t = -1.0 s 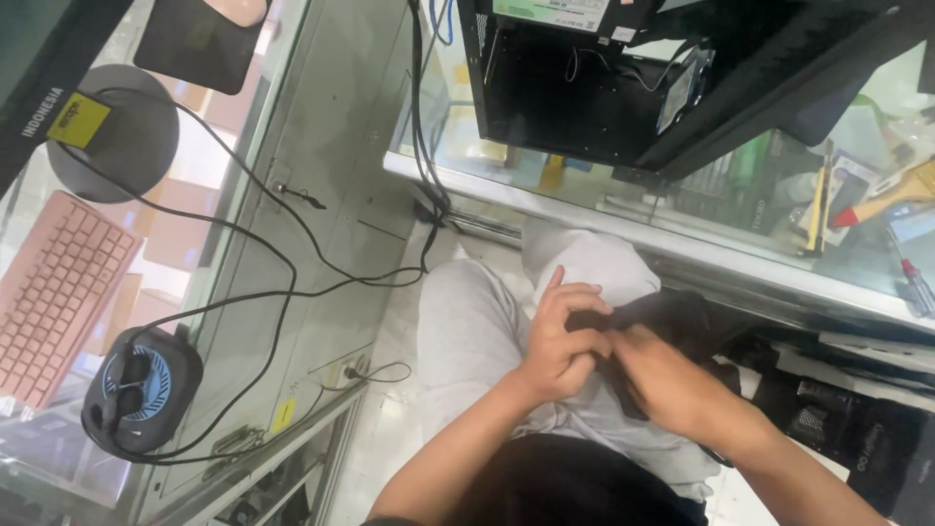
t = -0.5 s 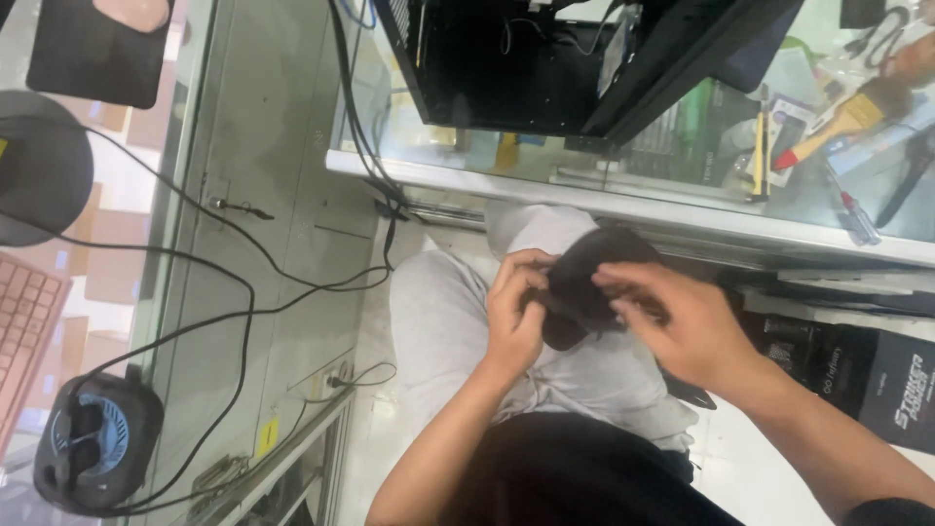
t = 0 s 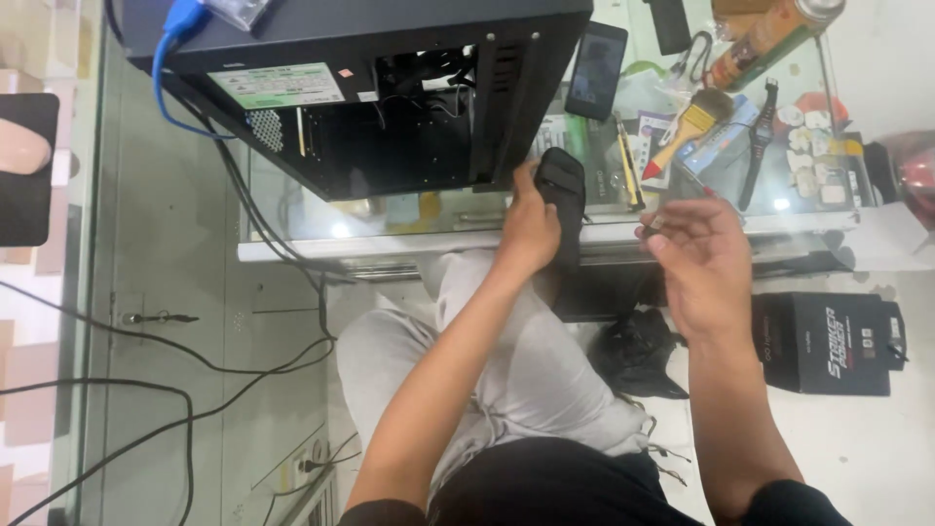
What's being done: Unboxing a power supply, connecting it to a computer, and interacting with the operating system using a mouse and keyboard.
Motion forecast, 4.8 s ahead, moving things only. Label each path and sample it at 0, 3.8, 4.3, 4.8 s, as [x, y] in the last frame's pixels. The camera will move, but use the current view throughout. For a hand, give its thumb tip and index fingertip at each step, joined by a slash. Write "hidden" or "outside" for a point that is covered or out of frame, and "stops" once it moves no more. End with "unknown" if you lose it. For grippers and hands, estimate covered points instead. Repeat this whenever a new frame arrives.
black zippered pouch: [562, 197] [420, 215] [420, 215] hidden
small USB flash drive: [650, 228] [297, 48] hidden hidden
left hand: [547, 208]/[533, 163] [286, 55]/[288, 45] [294, 59]/[303, 63] [7, 356]/[19, 318]

